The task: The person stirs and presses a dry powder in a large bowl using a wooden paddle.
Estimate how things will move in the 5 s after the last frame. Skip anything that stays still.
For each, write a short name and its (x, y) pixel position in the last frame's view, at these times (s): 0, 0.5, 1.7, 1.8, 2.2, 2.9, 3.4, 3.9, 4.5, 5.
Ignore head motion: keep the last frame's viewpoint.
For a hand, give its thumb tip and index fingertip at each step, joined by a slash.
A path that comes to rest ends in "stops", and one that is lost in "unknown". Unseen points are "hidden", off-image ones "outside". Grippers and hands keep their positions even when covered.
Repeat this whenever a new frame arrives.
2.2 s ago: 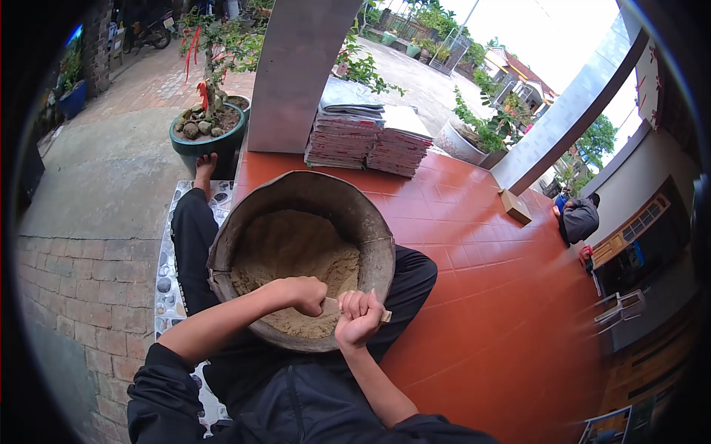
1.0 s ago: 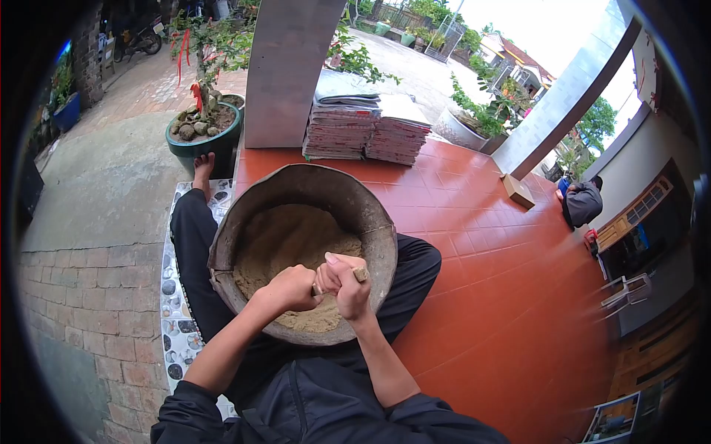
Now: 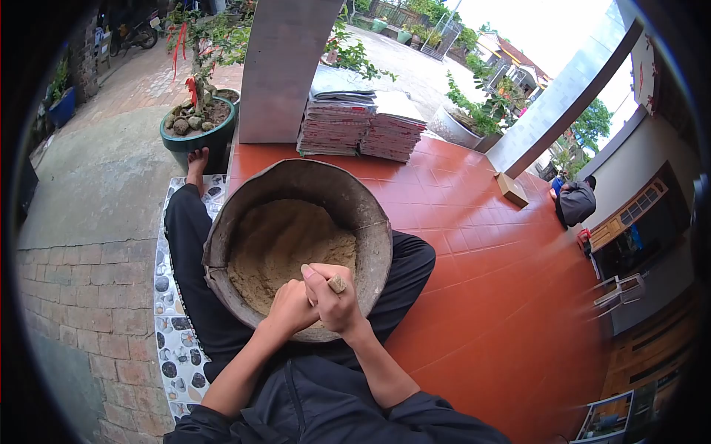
wooden paddle: (331, 289) (327, 286) (346, 296) (343, 302) (340, 290) (333, 287) (335, 288) (337, 286) (336, 288) (352, 289)
left hand: (326, 297)/(314, 299) (323, 296)/(312, 298) (333, 277)/(325, 272) (328, 278)/(321, 272) (335, 292)/(326, 284) (330, 296)/(321, 285) (330, 297)/(324, 286) (332, 296)/(324, 284) (328, 295)/(322, 285) (352, 273)/(347, 268)
right hand: (308, 267)/(319, 295) (304, 265)/(316, 293) (332, 279)/(332, 295) (327, 284)/(328, 295) (358, 273)/(366, 296) (353, 262)/(363, 286) (359, 266)/(367, 290) (354, 266)/(361, 290) (353, 274)/(355, 297) (341, 271)/(345, 283)

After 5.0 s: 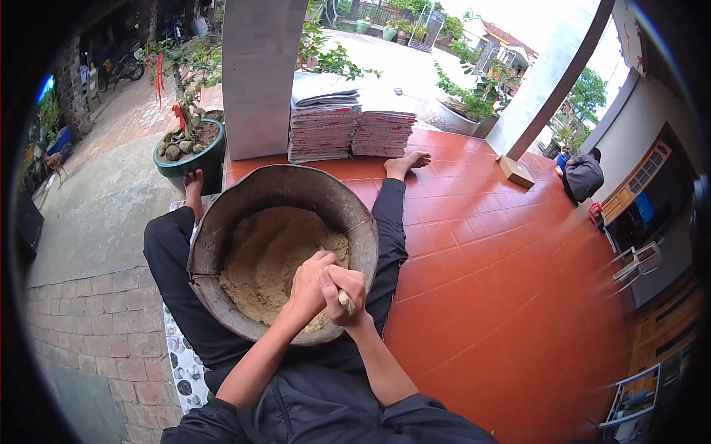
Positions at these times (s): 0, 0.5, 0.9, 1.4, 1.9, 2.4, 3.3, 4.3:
wooden paddle: (341, 293) (335, 309) (329, 309) (328, 312) (315, 319) (300, 318) (300, 312) (292, 291)
left hand: (342, 277)/(337, 271) (333, 288)/(332, 281) (327, 296)/(329, 285) (324, 297)/(325, 284) (315, 297)/(317, 287) (305, 295)/(311, 282) (301, 292)/(309, 282) (306, 264)/(300, 257)
right hand: (322, 276)/(330, 288) (314, 293)/(327, 305) (307, 298)/(319, 310) (303, 299)/(317, 311) (286, 305)/(302, 315) (273, 313)/(288, 319) (276, 319)/(289, 325) (272, 271)/(281, 279)

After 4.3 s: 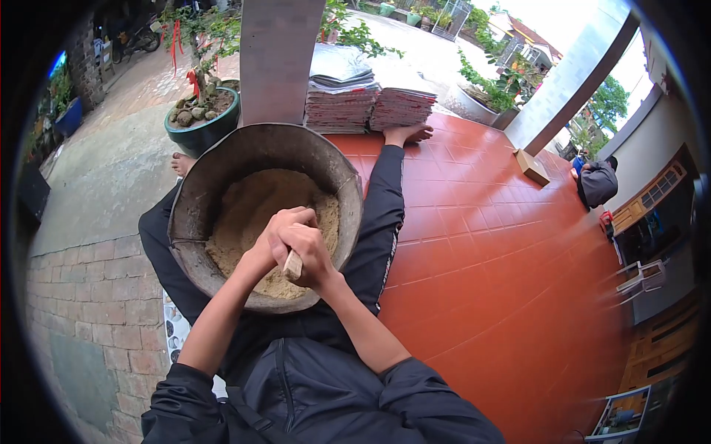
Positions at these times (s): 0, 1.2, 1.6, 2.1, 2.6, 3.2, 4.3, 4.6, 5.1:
wooden paddle: (294, 262) (342, 251) (322, 269) (329, 274) (309, 275) (285, 277) (281, 257) (256, 209) (262, 243)
left hand: (312, 235)/(307, 228) (331, 239)/(324, 234) (313, 277)/(308, 273) (323, 279)/(318, 270) (306, 276)/(302, 266) (312, 276)/(308, 274) (276, 258)/(267, 252) (246, 201)/(239, 197) (259, 250)/(250, 248)
right hand: (275, 238)/(284, 247) (313, 225)/(317, 248) (292, 247)/(302, 277) (347, 250)/(348, 279) (325, 281)/(323, 296) (260, 258)/(278, 275) (302, 253)/(304, 273) (234, 192)/(235, 216) (269, 200)/(283, 235)

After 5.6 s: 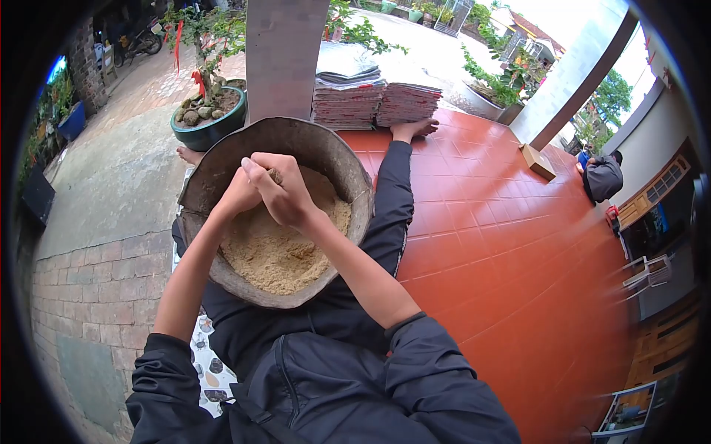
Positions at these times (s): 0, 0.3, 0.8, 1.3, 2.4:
wooden paddle: (272, 178) (275, 225) (302, 237) (295, 241) (332, 265)
left hand: (270, 180)/(269, 176) (274, 232)/(273, 227) (301, 246)/(310, 233) (300, 244)/(301, 238) unknown
right hand: (252, 165)/(262, 179) (286, 203)/(293, 229) (328, 213)/(332, 245) (281, 251)/(296, 264) (325, 247)/(335, 269)

